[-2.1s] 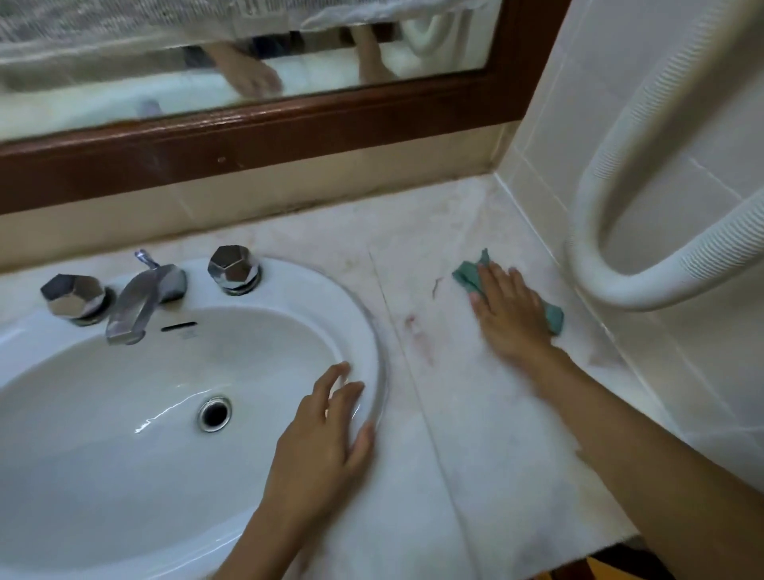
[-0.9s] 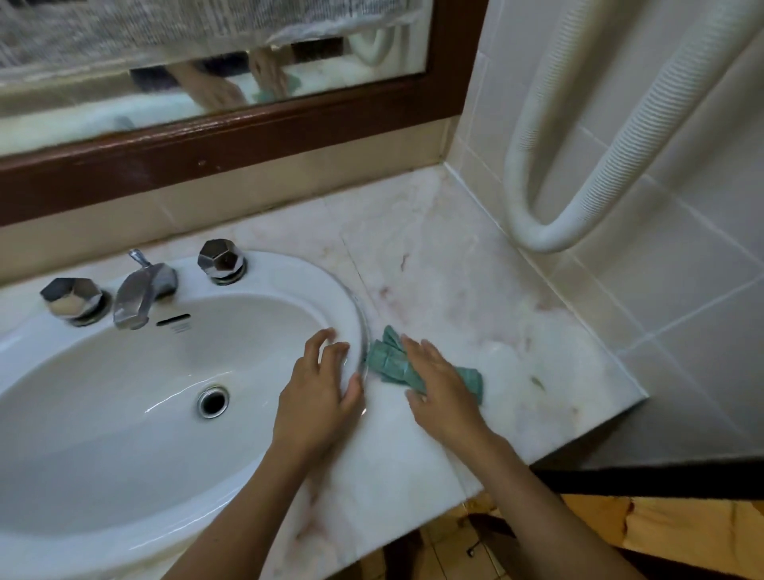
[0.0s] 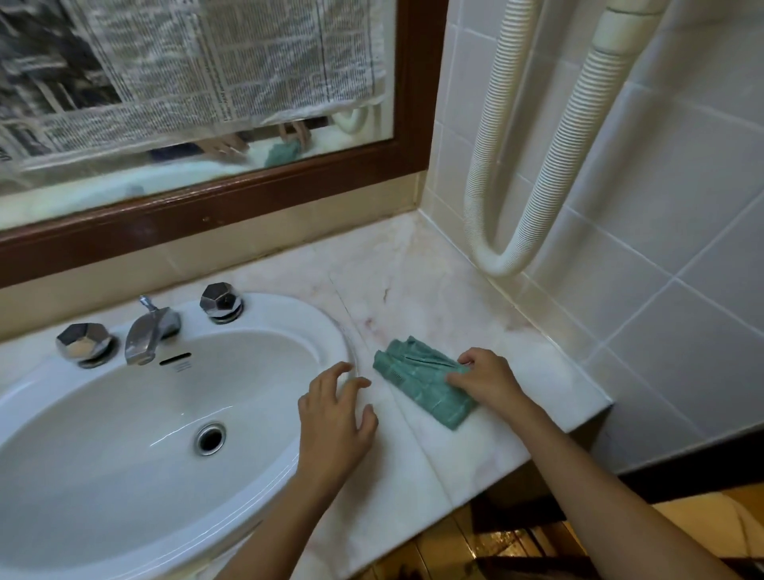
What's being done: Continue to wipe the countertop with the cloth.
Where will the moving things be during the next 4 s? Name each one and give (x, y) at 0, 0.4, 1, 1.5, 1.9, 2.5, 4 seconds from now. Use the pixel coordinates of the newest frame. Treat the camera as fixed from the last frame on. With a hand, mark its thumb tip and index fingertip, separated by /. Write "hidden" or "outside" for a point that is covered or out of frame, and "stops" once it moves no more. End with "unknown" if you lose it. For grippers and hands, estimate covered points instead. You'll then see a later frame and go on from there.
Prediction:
green cloth: (425, 380) (429, 368) (454, 314) (400, 342) (407, 282) (501, 355) (512, 424)
left hand: (367, 413)/(365, 391) (337, 422)/(325, 388) stops
right hand: (450, 377)/(456, 373) (433, 380)/(440, 352) (473, 312)/(466, 299) (382, 357)/(376, 342) (398, 290)/(401, 270) (489, 356)/(500, 332) (485, 428)/(501, 395)

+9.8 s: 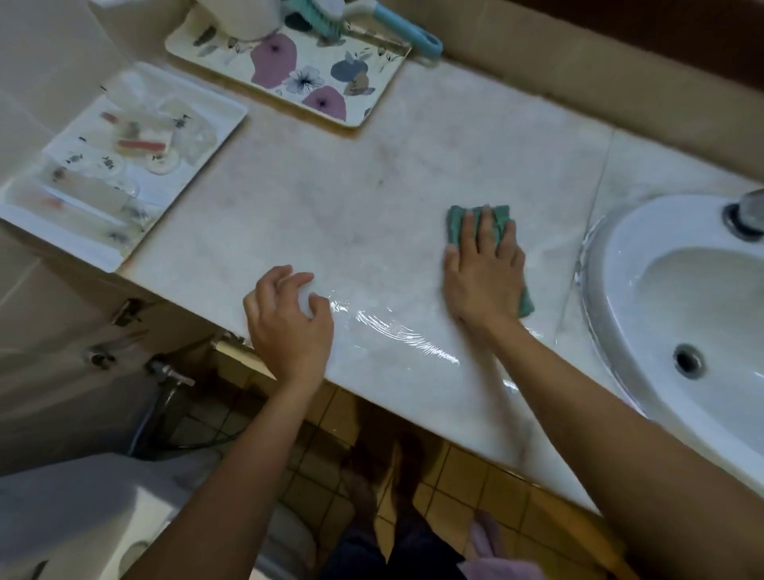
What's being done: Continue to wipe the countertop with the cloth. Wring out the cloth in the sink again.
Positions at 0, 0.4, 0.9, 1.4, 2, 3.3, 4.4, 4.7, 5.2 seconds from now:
green cloth: (487, 251) (417, 358) (323, 216) (482, 373) (725, 494) outside outside outside outside
left hand: (314, 298)/(313, 280) (251, 280)/(254, 262) (240, 260)/(251, 250) (247, 277)/(257, 262) (611, 451)/(735, 406) outside outside outside outside
right hand: (454, 247)/(473, 214) (402, 384)/(383, 341) (288, 226)/(299, 186) (458, 386)/(452, 346) (744, 455)/(671, 417) outside outside outside outside

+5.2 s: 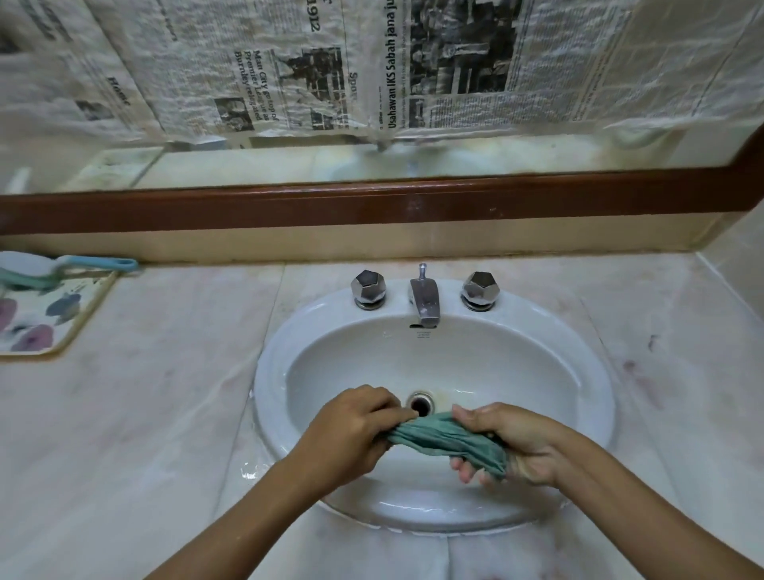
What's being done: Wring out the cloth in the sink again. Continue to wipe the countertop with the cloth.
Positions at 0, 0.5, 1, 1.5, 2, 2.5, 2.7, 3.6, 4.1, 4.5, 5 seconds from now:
green cloth: (446, 440) (227, 500) (179, 441) (173, 332) (189, 350) (117, 476) (165, 345) (46, 507) (158, 478) (202, 385) (205, 410)
left hand: (399, 431)/(413, 411) (170, 528)/(188, 493) outside/(16, 487) outside outside outside outside outside (172, 489)/(196, 446) (225, 394)/(248, 364) (236, 407)/(241, 375)
right hand: (446, 420)/(439, 446) (244, 474)/(243, 487) (160, 470)/(161, 434) (146, 336)/(164, 313) (169, 357)/(180, 331) (105, 508)/(89, 478) (141, 352)/(151, 327) (18, 541)/(14, 495) (252, 430)/(273, 407) (283, 427)/(312, 447) (279, 429)/(309, 453)

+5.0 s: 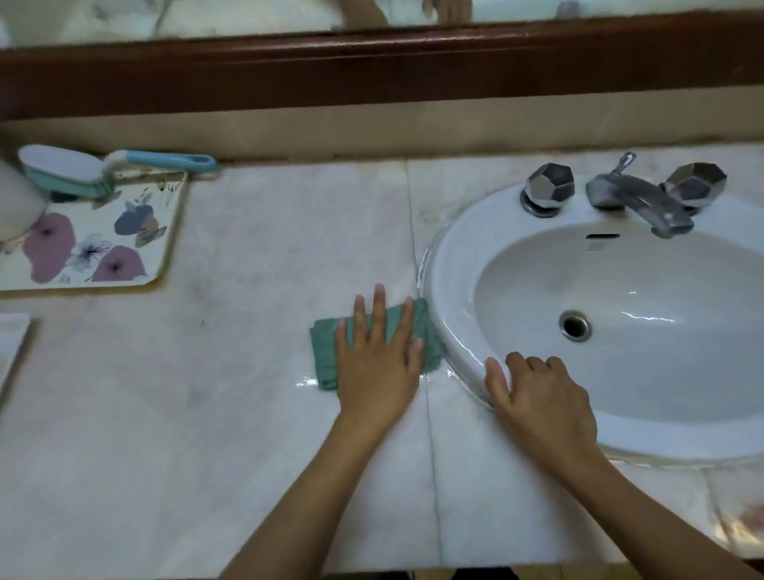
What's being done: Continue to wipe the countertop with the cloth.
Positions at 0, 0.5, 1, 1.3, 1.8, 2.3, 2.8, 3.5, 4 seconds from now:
green cloth: (375, 344) (276, 251) (348, 491) (188, 396) (512, 496) (426, 433) (635, 522) outside outside
left hand: (416, 340)/(405, 302) (310, 244)/(296, 218) (396, 504)/(397, 444) (228, 371)/(202, 337) (568, 490)/(535, 433) (471, 407)/(431, 368) (702, 495)/(607, 454) (617, 440)/(609, 413) outside
right hand: (493, 366)/(514, 388) (495, 364)/(518, 387) (497, 364)/(516, 391) (498, 362)/(510, 386) (720, 449)/(703, 420) (716, 454)/(690, 424) outside outside outside

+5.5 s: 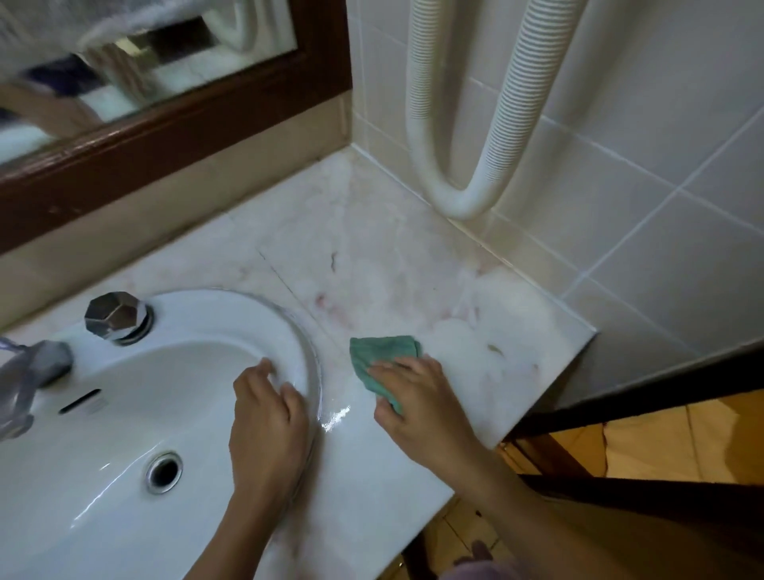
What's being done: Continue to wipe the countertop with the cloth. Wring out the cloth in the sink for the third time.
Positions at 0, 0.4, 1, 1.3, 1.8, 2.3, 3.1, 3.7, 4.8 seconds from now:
green cloth: (389, 368) (420, 364) (381, 253) (389, 375) (391, 293) (450, 408) (372, 452) outside outside
left hand: (282, 386)/(270, 363) (284, 386)/(268, 362) (285, 384)/(271, 361) (285, 384)/(270, 360) (286, 383)/(273, 360) (285, 384)/(270, 362) (206, 562)/(227, 540) outside outside
right hand: (381, 395)/(369, 369) (461, 336)/(457, 318) (330, 257)/(331, 235) (349, 398)/(340, 357) (364, 294)/(368, 264) (412, 432)/(410, 375) (362, 423)/(345, 430) outside outside

